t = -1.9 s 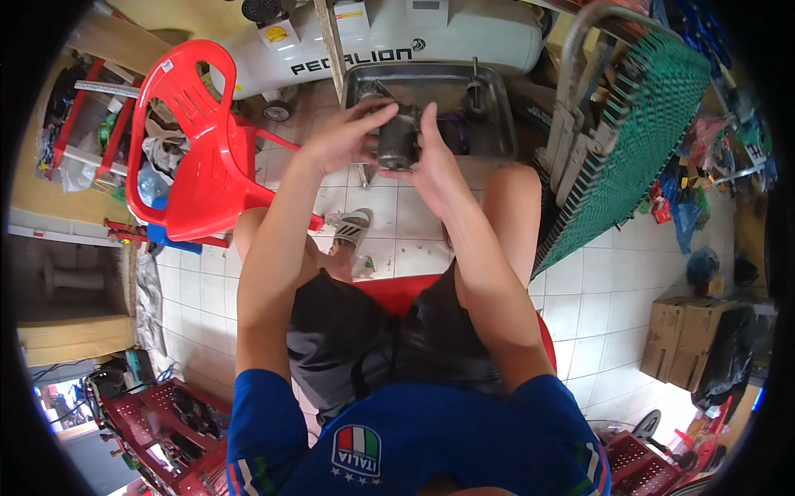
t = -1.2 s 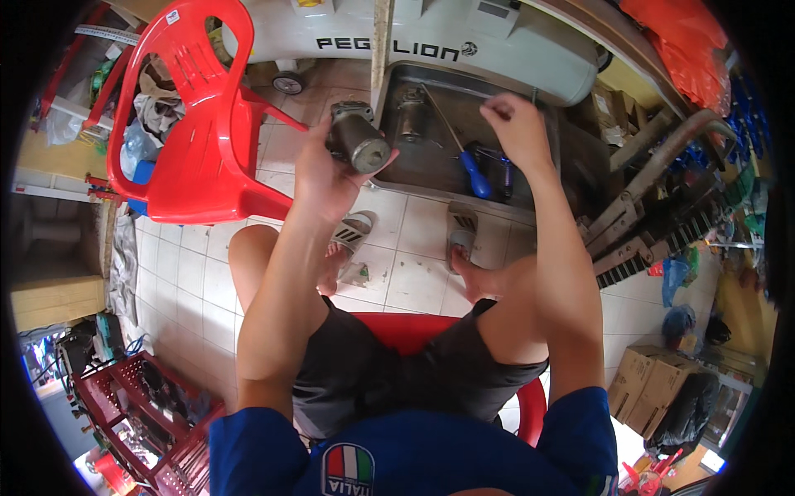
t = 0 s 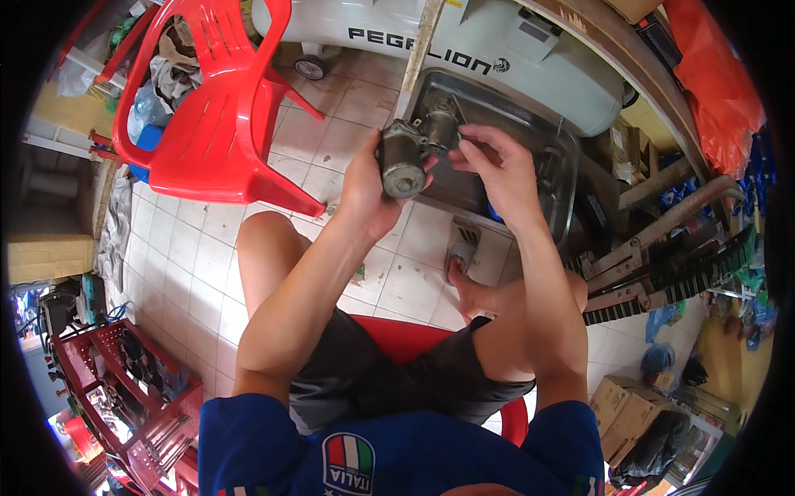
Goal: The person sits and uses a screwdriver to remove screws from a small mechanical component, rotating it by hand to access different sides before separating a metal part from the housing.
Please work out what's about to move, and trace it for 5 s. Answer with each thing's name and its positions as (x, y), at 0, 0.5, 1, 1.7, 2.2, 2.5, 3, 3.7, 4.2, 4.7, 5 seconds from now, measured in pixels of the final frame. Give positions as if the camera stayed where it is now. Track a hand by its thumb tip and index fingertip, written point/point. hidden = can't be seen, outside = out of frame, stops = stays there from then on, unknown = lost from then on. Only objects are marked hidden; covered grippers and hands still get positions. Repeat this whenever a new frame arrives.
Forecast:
cylindrical metal starter motor: (402, 160) (427, 167) (434, 174) (419, 171) (413, 166) (415, 167) (418, 166) stops
left hand: (379, 134)/(411, 132) (410, 126)/(447, 133) (418, 130)/(449, 141) (392, 136)/(424, 143) (380, 141)/(404, 132) (381, 141)/(412, 137) (400, 124)/(407, 136) (394, 130)/(416, 136) (396, 132)/(406, 142) (395, 134)/(406, 141) (392, 131)/(423, 138)
right hand: (464, 144)/(459, 134) (469, 127)/(474, 115) (457, 131)/(459, 121) (459, 139)/(464, 126) (430, 157)/(432, 144) (432, 153)/(434, 141) (431, 151)/(438, 136) (431, 150)/(438, 140) (429, 152)/(434, 143) (427, 151)/(437, 150) (433, 142)/(446, 144)

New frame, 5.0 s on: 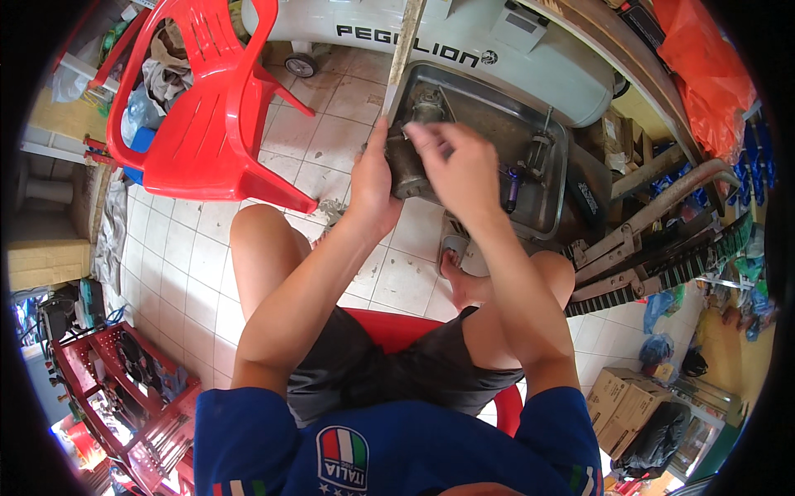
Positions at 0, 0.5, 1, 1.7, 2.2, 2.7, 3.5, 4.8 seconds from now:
cylindrical metal starter motor: (405, 162) (376, 146) (356, 130) (344, 108) (331, 107) (315, 104) (316, 105) (304, 107)
long blue-handled screwdriver: (450, 108) (470, 148) (445, 176) (436, 198) (424, 203) (409, 196) (407, 208) (402, 189)
left hand: (376, 123)/(408, 129) (336, 117)/(379, 118) (329, 101)/(341, 109) (375, 104)/(325, 90) (368, 94)/(312, 92) (345, 85)/(305, 90) (345, 90)/(298, 93) (333, 87)/(290, 99)
right hand: (416, 132)/(430, 134) (475, 177)/(495, 167) (477, 224)/(484, 201) (476, 251)/(485, 225) (464, 248)/(468, 228) (468, 250)/(485, 229) (451, 262)/(456, 238) (471, 240)/(496, 206)

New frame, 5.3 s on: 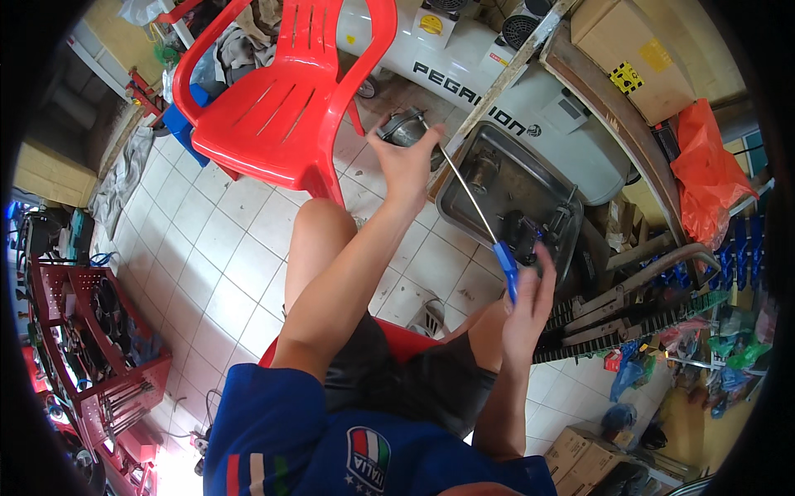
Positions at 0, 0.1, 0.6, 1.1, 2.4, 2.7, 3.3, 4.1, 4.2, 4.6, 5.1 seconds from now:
right hand: (524, 272)/(537, 248) (527, 273)/(541, 246) (528, 282)/(562, 254) (516, 284)/(550, 255) (530, 263)/(559, 243) (521, 277)/(557, 243) (542, 266)/(541, 247) (538, 268)/(539, 252) (533, 270)/(551, 246) (529, 272)/(539, 248) (529, 273)/(563, 249)

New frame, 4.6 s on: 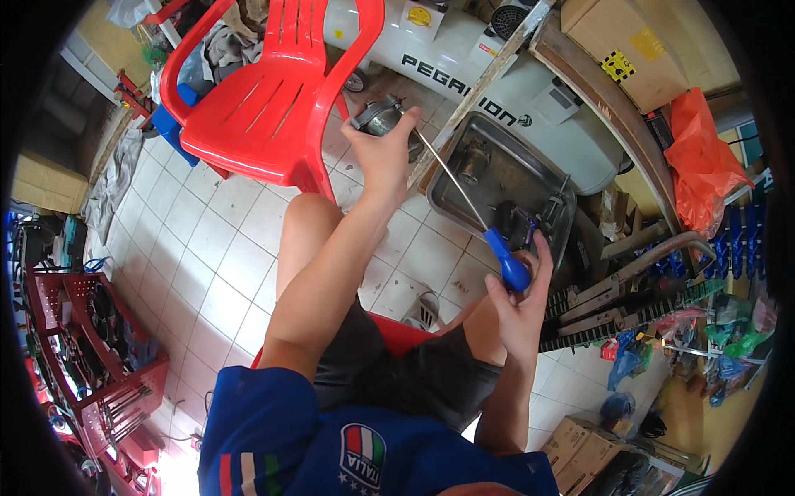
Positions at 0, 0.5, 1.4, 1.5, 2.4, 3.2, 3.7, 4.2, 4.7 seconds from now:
right hand: (522, 262)/(532, 238) (523, 263)/(557, 238) (535, 260)/(535, 238) (518, 262)/(539, 234) (500, 269)/(538, 230) (502, 269)/(535, 233) (509, 265)/(549, 230) (505, 268)/(528, 237) (517, 267)/(547, 239)

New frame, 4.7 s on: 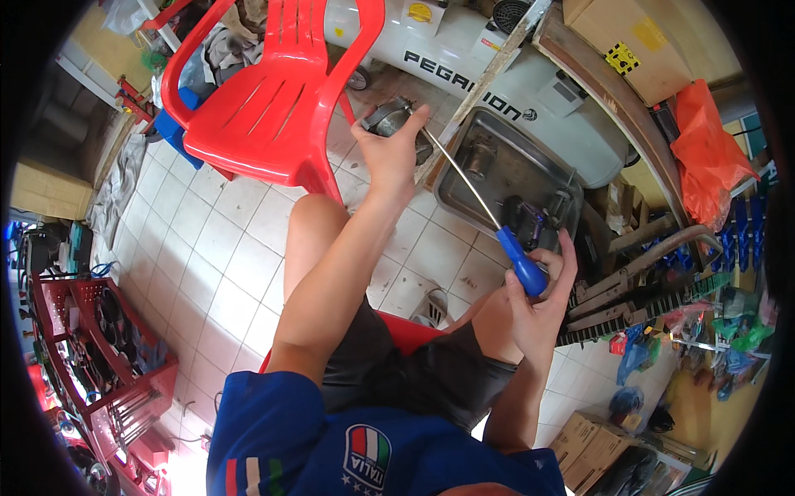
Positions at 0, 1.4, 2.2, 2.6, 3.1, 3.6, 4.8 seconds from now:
cylindrical metal starter motor: (390, 120) (386, 115) (373, 117) (378, 114) (384, 116) (393, 117) (366, 117)
long blue-handled screwdriver: (488, 212) (487, 200) (473, 199) (475, 202) (480, 205) (491, 206) (481, 209)
left hand: (426, 109)/(376, 110) (425, 107)/(372, 104) (411, 101)/(361, 103) (416, 104)/(365, 102) (419, 103)/(369, 104) (429, 108)/(377, 105) (394, 90)/(370, 87)
right hand: (526, 263)/(555, 234) (542, 256)/(548, 230) (523, 249)/(546, 220) (523, 253)/(544, 223) (518, 259)/(552, 228) (527, 255)/(545, 232) (528, 247)/(537, 230)

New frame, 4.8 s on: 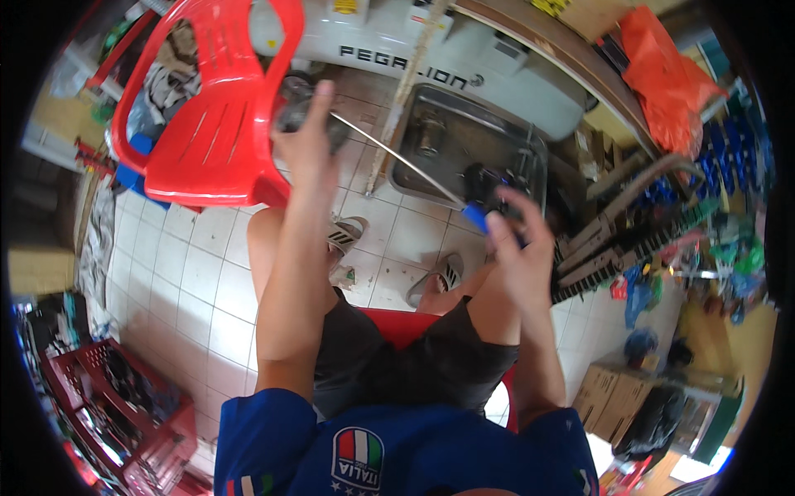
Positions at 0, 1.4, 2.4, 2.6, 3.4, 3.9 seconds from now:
cylindrical metal starter motor: (304, 122) (363, 151) (433, 172) (437, 173) (422, 170) (421, 163)
long blue-handled screwdriver: (437, 186) (473, 132) stops
small metal screw: hidden hidden (445, 145) (443, 149) (426, 149) (432, 146)
left hand: (324, 88)/(303, 91) (340, 122)/(366, 127) (449, 173)/(430, 144) (457, 194)/(433, 151) (446, 204)/(413, 142) (430, 157)/(403, 123)
right hand: (493, 215)/(500, 195) (467, 152)/(465, 158) (452, 154)/(450, 141) (452, 159)/(451, 150) (431, 159)/(431, 151) (433, 154)/(435, 154)

